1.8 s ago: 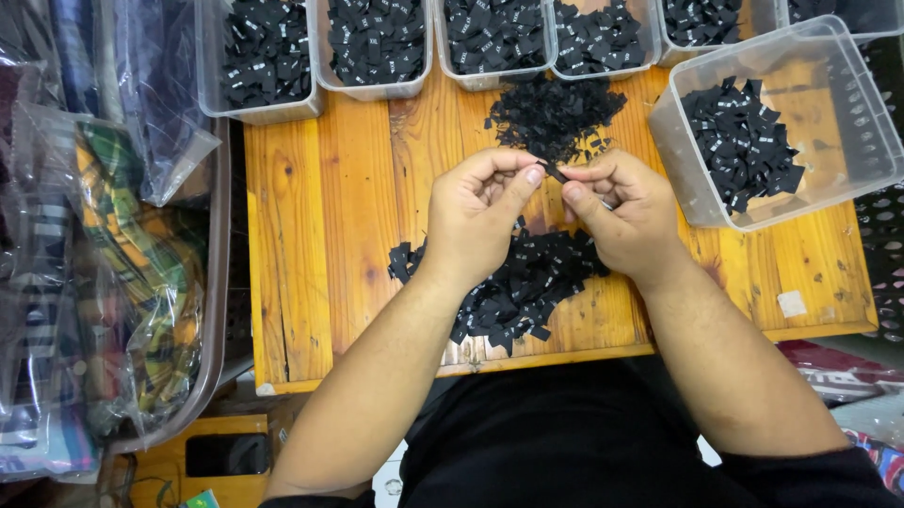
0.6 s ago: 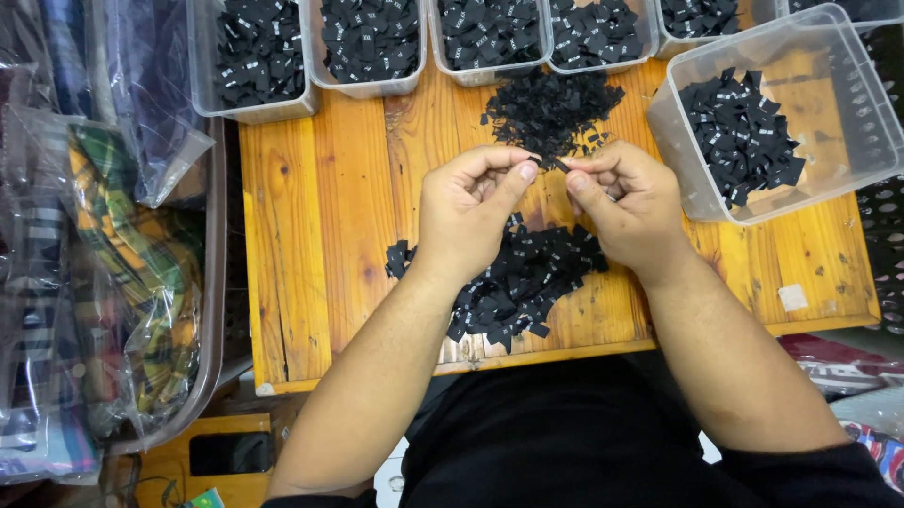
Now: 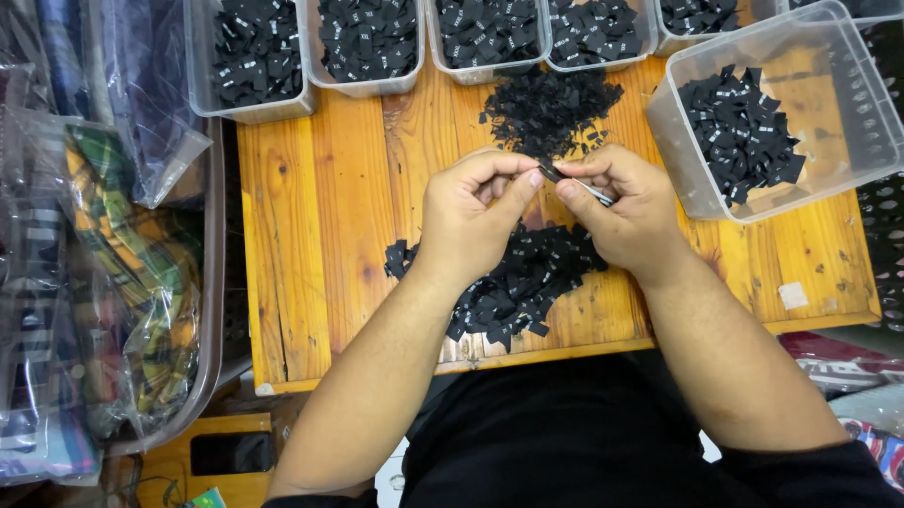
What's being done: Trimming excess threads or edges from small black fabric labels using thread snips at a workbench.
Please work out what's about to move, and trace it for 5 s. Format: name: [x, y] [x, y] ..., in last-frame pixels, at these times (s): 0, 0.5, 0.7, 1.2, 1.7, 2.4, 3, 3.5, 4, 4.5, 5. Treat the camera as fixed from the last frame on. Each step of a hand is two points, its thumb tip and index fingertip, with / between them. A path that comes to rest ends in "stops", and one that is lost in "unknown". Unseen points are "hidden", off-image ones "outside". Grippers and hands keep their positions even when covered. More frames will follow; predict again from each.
black thread snips: [586, 189] [586, 190] [586, 190] [592, 188] [577, 171] [591, 192] [591, 171] [598, 165] [769, 124] [688, 170] [573, 194]
left hand: [539, 176]/[542, 169] [538, 177]/[540, 171] [539, 177]/[541, 174] [539, 176]/[541, 170] [541, 175]/[546, 162] [535, 177]/[539, 170] [546, 181]/[553, 165] [525, 158]/[526, 132] [477, 198]/[498, 187] [474, 235]/[515, 207] [501, 232]/[490, 229]
right hand: [563, 182]/[563, 167] [563, 183]/[565, 171] [561, 184]/[562, 172] [568, 178]/[565, 172] [579, 170]/[561, 154] [565, 183]/[563, 173] [563, 179]/[562, 168] [571, 171]/[569, 168] [750, 115]/[760, 100] [672, 152]/[676, 118] [543, 189]/[546, 149]

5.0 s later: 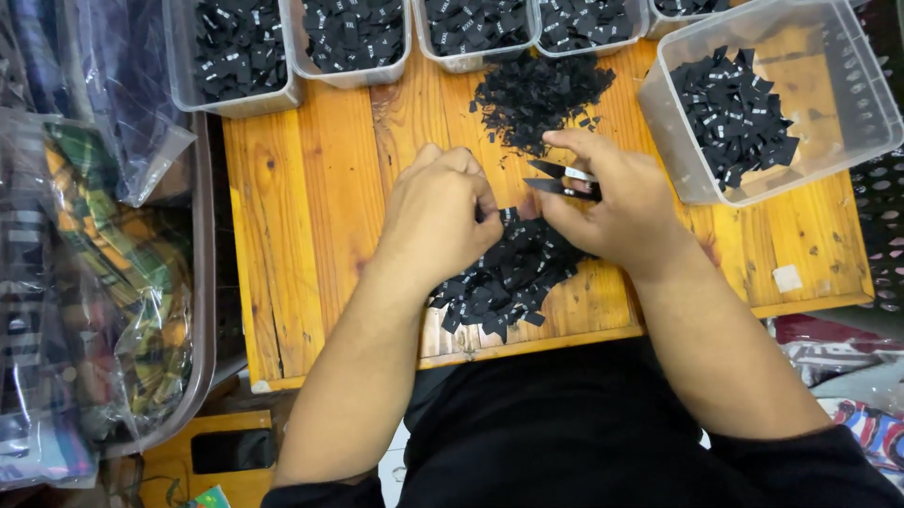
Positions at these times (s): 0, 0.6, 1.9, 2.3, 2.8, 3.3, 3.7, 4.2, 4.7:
black thread snips: [568, 181] [571, 166] [576, 162] [569, 166] [572, 169] [569, 172] [570, 172] [568, 173] [565, 167]
small black fabric label: [506, 216] [516, 148] [529, 145] [528, 146] [536, 151] [532, 154] [534, 154] [531, 153] [525, 150]
left hand: [496, 222]/[485, 219] [502, 152]/[512, 142] [519, 161]/[513, 139] [520, 159]/[512, 144] [529, 160]/[520, 147] [518, 155]/[499, 138] stops
right hand: [537, 176]/[539, 135] [550, 172]/[551, 143] [565, 159]/[559, 145] [558, 165]/[554, 147] [552, 168]/[548, 151] [539, 171]/[537, 152] [538, 174]/[536, 154] [541, 170]/[541, 155] [538, 166]/[537, 155]

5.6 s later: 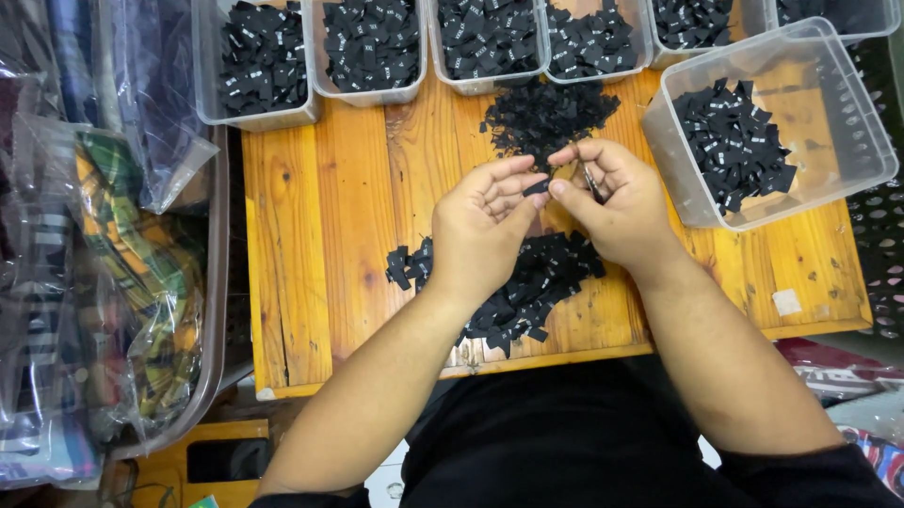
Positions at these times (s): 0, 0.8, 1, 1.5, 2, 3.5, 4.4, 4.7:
black thread snips: [586, 175] [579, 154] [576, 154] [591, 167] [582, 174] [572, 186] [587, 183] [584, 184]
small black fabric label: [535, 188] [537, 175] [532, 172] [494, 166] [507, 164] [525, 172] [534, 182] [535, 187]
left hand: [541, 200]/[529, 159] [532, 180]/[528, 168] [526, 178]/[521, 171] [497, 174]/[497, 160] [509, 177]/[503, 156] [516, 186]/[521, 158] [521, 198]/[529, 160] [525, 204]/[537, 157]
right hand: [553, 183]/[556, 156] [550, 179]/[547, 180] [550, 178]/[540, 167] [580, 171]/[567, 156] [572, 185]/[555, 150] [559, 188]/[551, 177] [551, 188]/[550, 172] [546, 196]/[548, 178]

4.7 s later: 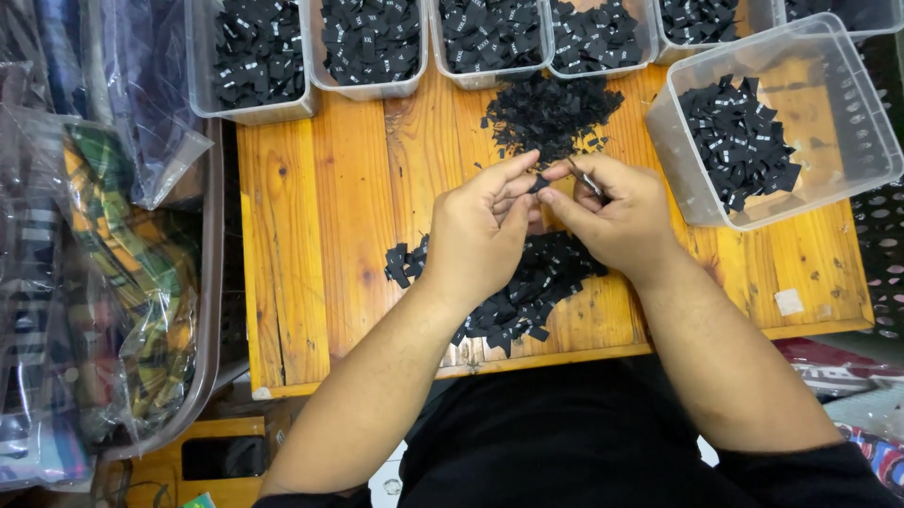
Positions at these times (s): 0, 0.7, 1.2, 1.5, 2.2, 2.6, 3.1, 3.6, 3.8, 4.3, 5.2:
black thread snips: [588, 181] [593, 172] stops
small black fabric label: [538, 183] [543, 180] [548, 182] [545, 185] [544, 190] [542, 188] [543, 190] [543, 192] [542, 192] [543, 194] [562, 201]
left hand: [528, 201]/[541, 153] [535, 188]/[540, 172] [537, 198]/[536, 173] [536, 191]/[532, 165] [541, 203]/[533, 162] [541, 196]/[531, 160] [539, 196]/[533, 158] [541, 199]/[537, 160] [532, 197]/[528, 161] [541, 202]/[539, 165] [567, 203]/[578, 178]
right hand: [549, 193]/[551, 174] [549, 185]/[550, 172] [556, 180]/[556, 174] [552, 183]/[554, 178] [552, 183]/[553, 178] [549, 184]/[549, 180] [552, 194]/[556, 180] [549, 197]/[549, 189] [558, 188]/[553, 188] [547, 197]/[550, 189] [565, 199]/[566, 202]

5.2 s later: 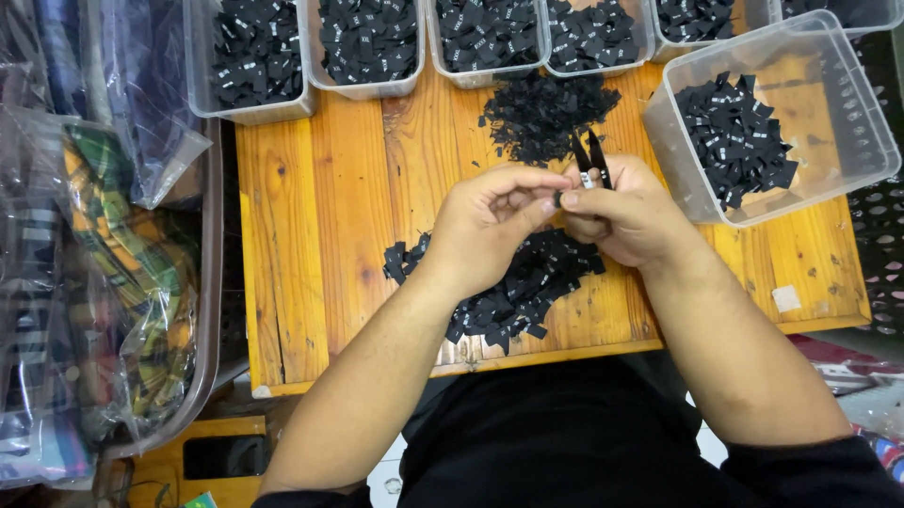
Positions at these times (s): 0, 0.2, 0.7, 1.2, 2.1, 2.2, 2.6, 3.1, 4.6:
black thread snips: [590, 165] [591, 167] [595, 163] [601, 163] [583, 148] [583, 155] [571, 162] [564, 178] [573, 180]
small black fabric label: [558, 199] [559, 200] [542, 181] [548, 186] [540, 161] [539, 161] [536, 156] [538, 159] [540, 163]
left hand: [562, 201]/[573, 176] [563, 203]/[571, 177] [538, 193]/[540, 164] [546, 194]/[543, 169] [533, 164]/[532, 157] [528, 161]/[531, 154] [526, 159]/[524, 143] [524, 159]/[524, 145] [526, 162]/[532, 158]
right hand: [561, 197]/[562, 200] [562, 198]/[562, 200] [552, 185]/[554, 177] [556, 183]/[557, 178] [581, 154]/[566, 129] [599, 144]/[570, 130] [576, 162]/[562, 144] [566, 182]/[556, 166] [559, 177]/[554, 169]

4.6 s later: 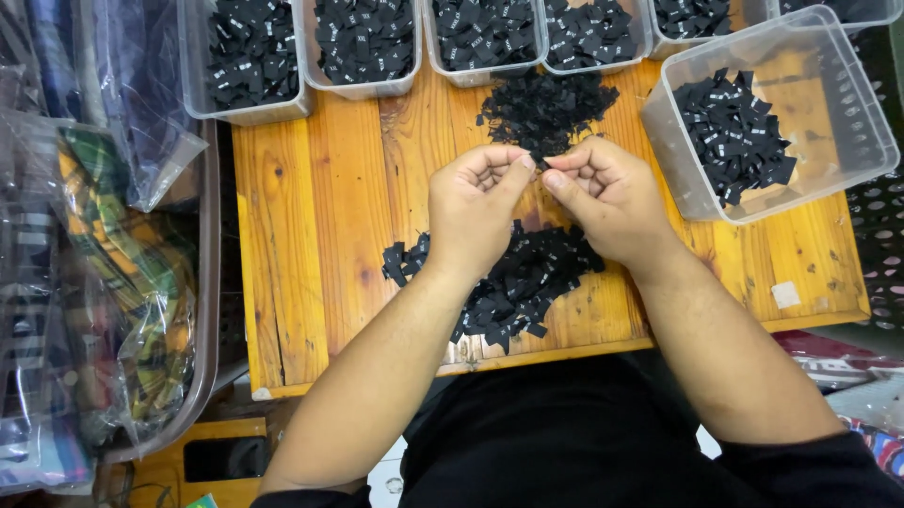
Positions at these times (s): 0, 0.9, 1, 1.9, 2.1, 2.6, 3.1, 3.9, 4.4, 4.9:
black thread snips: [572, 178] [590, 142] [589, 141] [733, 120] [755, 121] [820, 129] [639, 210] [589, 159] [589, 160] [623, 126]
small black fabric label: [538, 161] [530, 152] [532, 154] [664, 145] [684, 140] hidden hidden hidden hidden hidden
small black fabric label: hidden hidden hidden hidden hidden [475, 226] [476, 216] [538, 178] [530, 169] [565, 130]
left hand: [524, 161]/[530, 157] [521, 160]/[526, 142] [523, 165]/[527, 143] [483, 158]/[483, 139] [488, 164]/[493, 148] [458, 220]/[478, 218] [471, 204]/[478, 208] [521, 181]/[534, 182] [534, 181]/[528, 133] [510, 136]/[515, 90]
right hand: [557, 175]/[552, 167] [598, 138]/[584, 130] [586, 147]/[582, 128] [688, 143]/[691, 153] [713, 139]/[712, 152] [803, 120]/[872, 57] [620, 187]/[630, 143] [544, 179]/[539, 169] [546, 177]/[545, 171] [581, 138]/[578, 133]

